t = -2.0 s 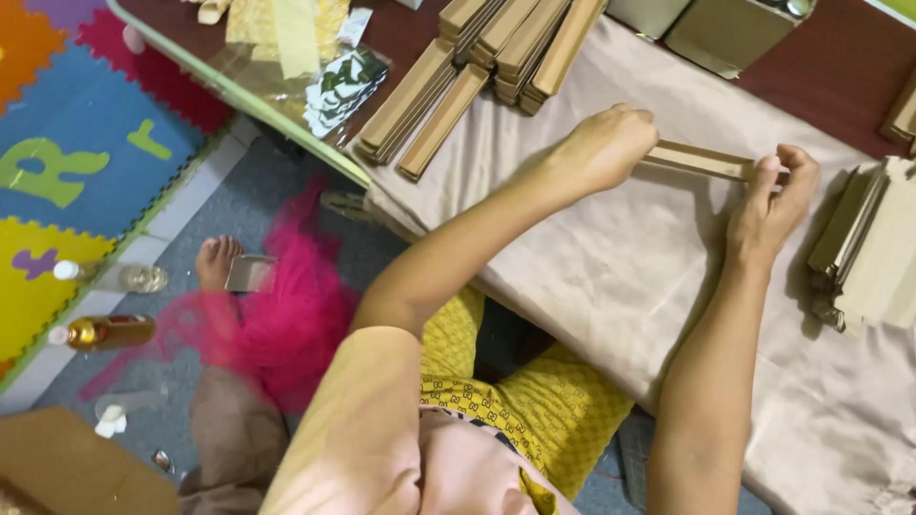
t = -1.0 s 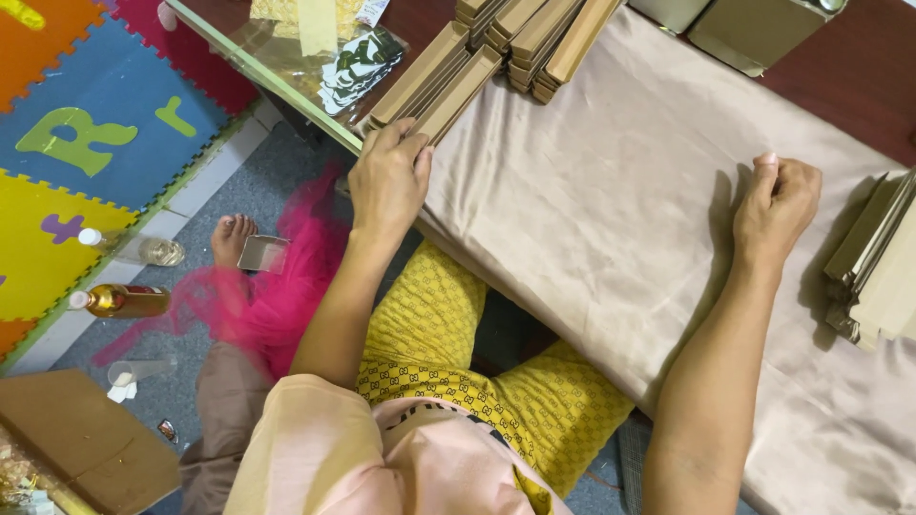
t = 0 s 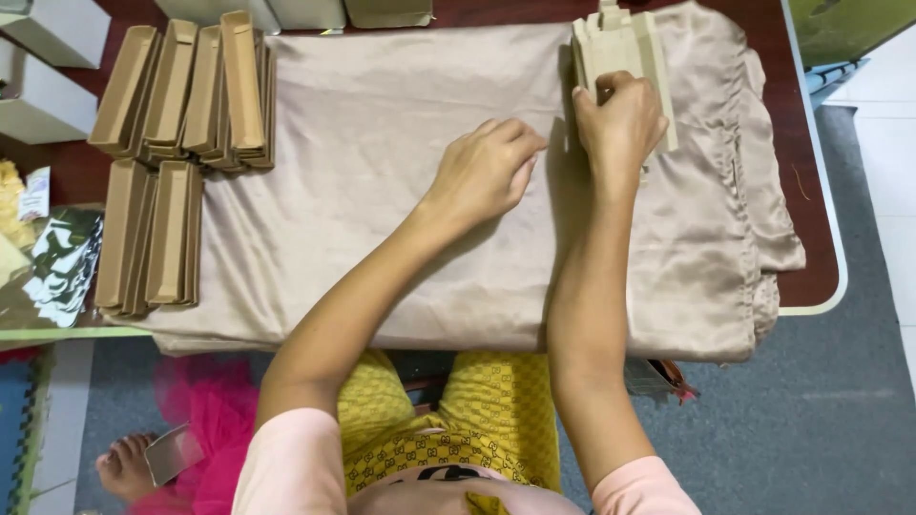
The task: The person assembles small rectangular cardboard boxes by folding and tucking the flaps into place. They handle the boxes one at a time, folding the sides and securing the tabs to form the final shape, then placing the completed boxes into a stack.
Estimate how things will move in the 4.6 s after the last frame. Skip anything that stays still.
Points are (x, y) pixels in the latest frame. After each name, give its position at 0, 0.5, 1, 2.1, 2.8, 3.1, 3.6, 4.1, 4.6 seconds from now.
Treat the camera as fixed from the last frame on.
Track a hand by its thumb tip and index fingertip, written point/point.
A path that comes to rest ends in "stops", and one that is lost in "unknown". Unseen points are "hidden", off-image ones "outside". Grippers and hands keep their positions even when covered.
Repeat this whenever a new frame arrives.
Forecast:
cardboard box blank with tabs: (615, 79) (620, 69) (555, 31) (428, 120) (424, 124) (422, 124) (429, 139) stops
left hand: (526, 159)/(543, 146) (567, 122)/(598, 80) (468, 78)/(469, 15) (420, 147)/(415, 133) (399, 142)/(396, 116) (392, 141)/(392, 94) (407, 138)/(417, 123) (403, 154)/(418, 130) (412, 149)/(417, 123)
right hand: (582, 90)/(593, 96) (610, 89)/(607, 106) (551, 58)/(548, 45) (433, 139)/(435, 139) (443, 121)/(449, 110) (454, 129)/(444, 90) (442, 127)/(440, 119) (456, 123)/(455, 122) (445, 130)/(452, 116)

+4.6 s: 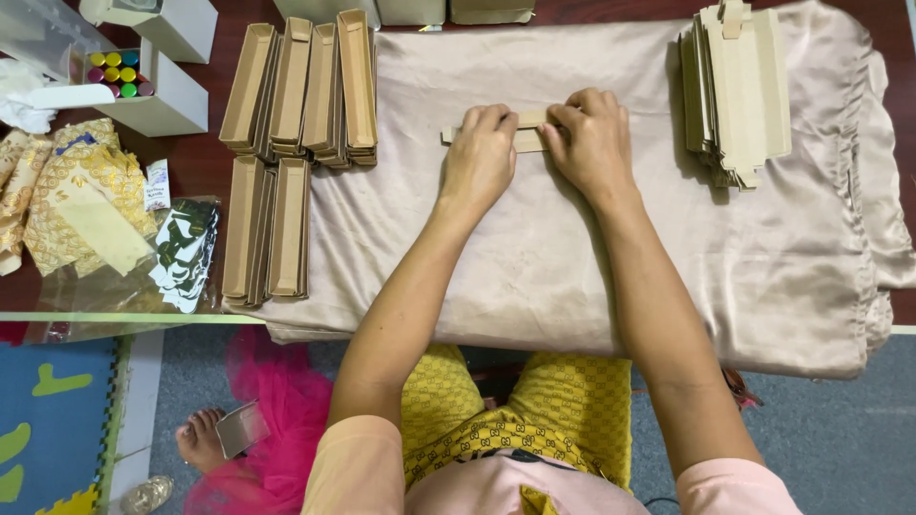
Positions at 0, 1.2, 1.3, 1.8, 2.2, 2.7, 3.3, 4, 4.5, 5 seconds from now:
cardboard box blank with tabs: (530, 132) (525, 130) (526, 128) (524, 132) (525, 135) (528, 137) (518, 163) (525, 176) (526, 185) (528, 184)
left hand: (507, 145)/(515, 119) (512, 150)/(515, 145) (513, 147)/(514, 143) (513, 141)/(508, 137) (512, 143)/(513, 136) (509, 145)/(520, 130) (512, 174)/(519, 149) (523, 161)/(522, 106) (519, 170)/(531, 119) (527, 173)/(504, 102)
right hand: (543, 127)/(551, 113) (539, 146)/(541, 136) (541, 142)/(542, 135) (535, 139)/(543, 119) (534, 141)/(541, 134) (544, 149)/(546, 112) (539, 137)/(554, 96) (535, 132)/(531, 111) (539, 139)/(528, 124) (536, 132)/(535, 105)

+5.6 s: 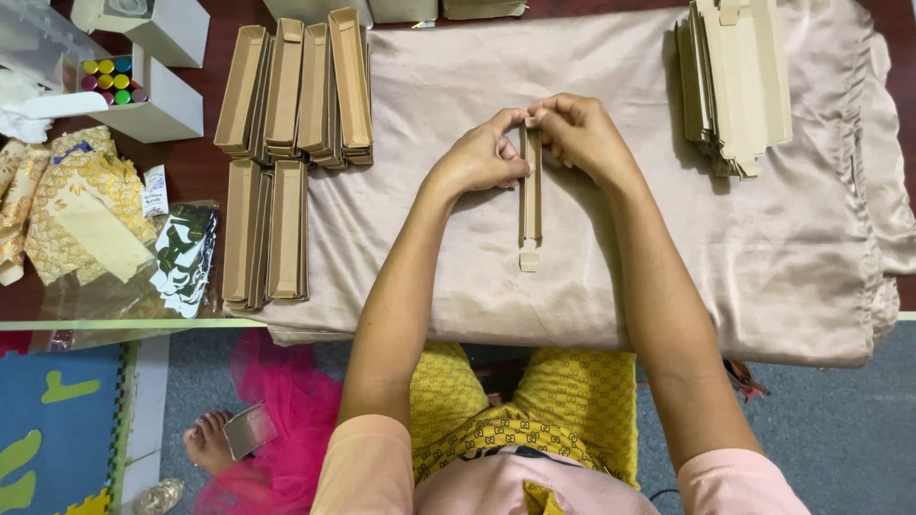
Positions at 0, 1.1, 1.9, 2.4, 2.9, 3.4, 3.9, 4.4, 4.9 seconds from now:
cardboard box blank with tabs: (531, 182) (539, 181) (508, 142) (519, 140) (520, 164) (521, 179) (520, 183) stops
left hand: (526, 170)/(534, 119) (526, 162)/(530, 112) (489, 151)/(500, 129) (503, 168)/(513, 120) (523, 152)/(531, 123) (520, 161)/(523, 118) (520, 166)/(515, 104) (515, 170)/(525, 130) (516, 171)/(524, 126)
right hand: (537, 113)/(528, 119) (535, 119)/(528, 123) (523, 165)/(525, 136) (563, 112)/(559, 101) (536, 123)/(537, 114) (529, 133)/(545, 103) (526, 137)/(534, 126) (524, 132)/(527, 132) (534, 129)/(536, 131)

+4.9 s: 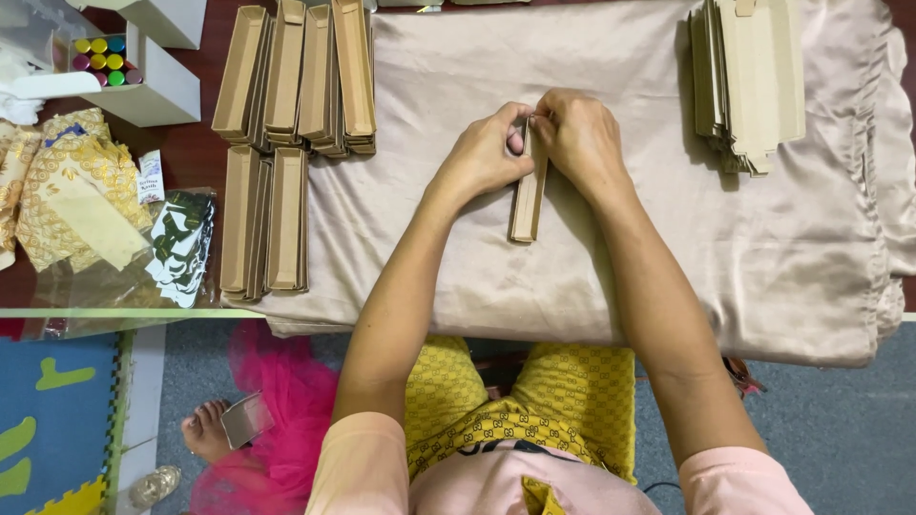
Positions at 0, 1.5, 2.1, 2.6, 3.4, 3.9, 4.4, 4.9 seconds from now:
cardboard box blank with tabs: (528, 180) (512, 133) (522, 129) (529, 123) (494, 106) (505, 85) (532, 79) (544, 103)
left hand: (523, 163)/(533, 117) (490, 141)/(498, 118) (509, 141)/(507, 131) (517, 135)/(516, 131) (509, 137)/(514, 131) (530, 147)/(520, 124) (517, 137)/(508, 125) (507, 142)/(498, 135)
right hand: (542, 120)/(544, 122) (531, 162)/(536, 141) (539, 139)/(541, 135) (541, 135)/(544, 131) (541, 147)/(539, 141) (533, 138)/(532, 129) (530, 138)/(523, 110) (555, 114)/(568, 99)

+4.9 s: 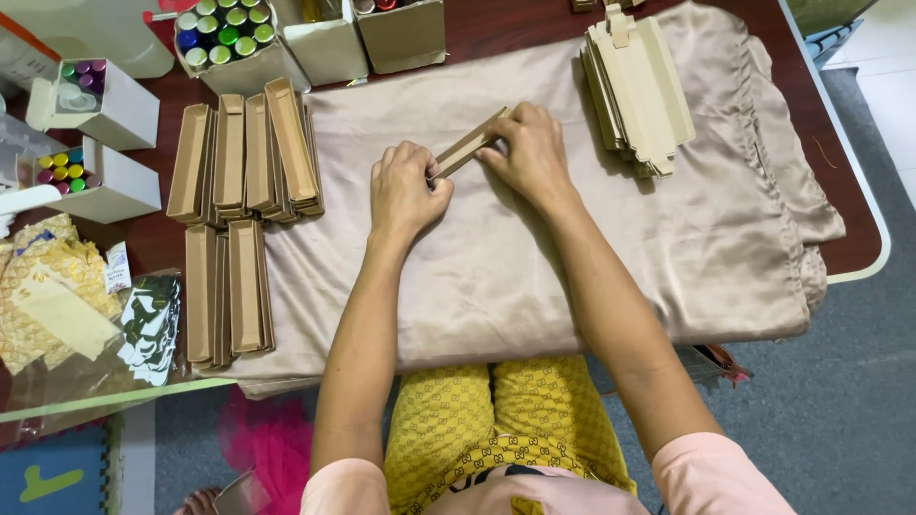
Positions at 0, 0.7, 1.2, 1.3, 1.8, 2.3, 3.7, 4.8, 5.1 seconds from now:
cardboard box blank with tabs: (468, 146) (450, 161) (441, 164) (440, 164) (424, 161) (438, 135) (455, 159) (429, 150) (433, 138)
left hand: (442, 185)/(432, 180) (426, 177)/(424, 173) (442, 181)/(440, 174) (442, 181)/(440, 177) (441, 184)/(444, 183) (451, 186)/(451, 170) (439, 180)/(437, 174) (439, 174)/(441, 168) (450, 175)/(447, 169)
right hand: (481, 154)/(489, 139) (477, 171)/(475, 160) (463, 182)/(471, 174) (460, 188)/(471, 177) (457, 200)/(465, 189) (458, 187)/(462, 178) (473, 171)/(482, 162) (471, 187)/(473, 178) (457, 190)/(456, 177)

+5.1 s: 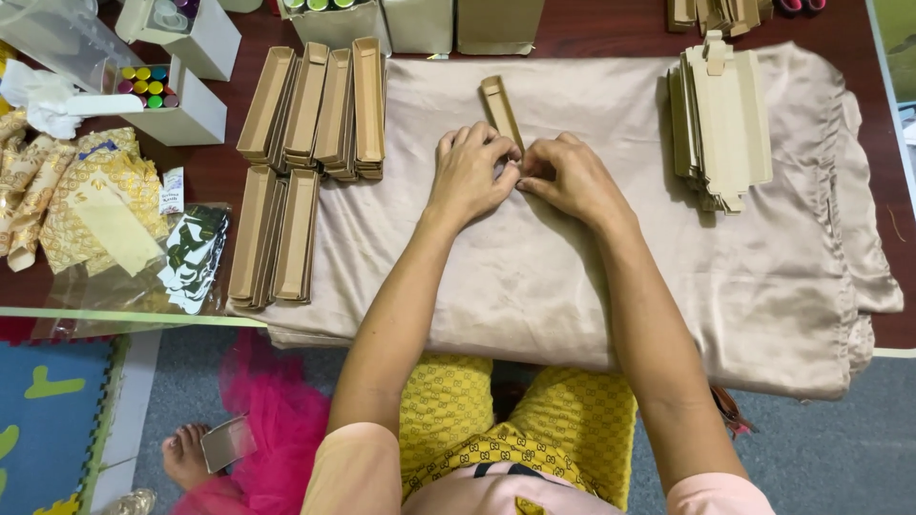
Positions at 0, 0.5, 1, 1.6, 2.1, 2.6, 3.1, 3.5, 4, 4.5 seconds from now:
cardboard box blank with tabs: (507, 129) (522, 127) (536, 146) (518, 209) (512, 215) (521, 216) (525, 218) (522, 219) (521, 226) (510, 211)
left hand: (514, 168)/(512, 162) (525, 180)/(515, 167) (506, 183)/(503, 180) (488, 231)/(494, 216) (491, 234)/(497, 223) (491, 233)/(492, 222) (493, 236)/(493, 227) (491, 234)/(494, 223) (499, 237)/(502, 231) (502, 235)/(504, 216)
right hand: (518, 185)/(520, 172) (530, 179)/(528, 153) (539, 164)/(540, 156) (544, 225)/(543, 217) (528, 231)/(533, 225) (550, 235)/(550, 216) (552, 236)/(558, 225) (551, 236)/(554, 231) (539, 246)/(545, 241) (531, 245)/(545, 240)

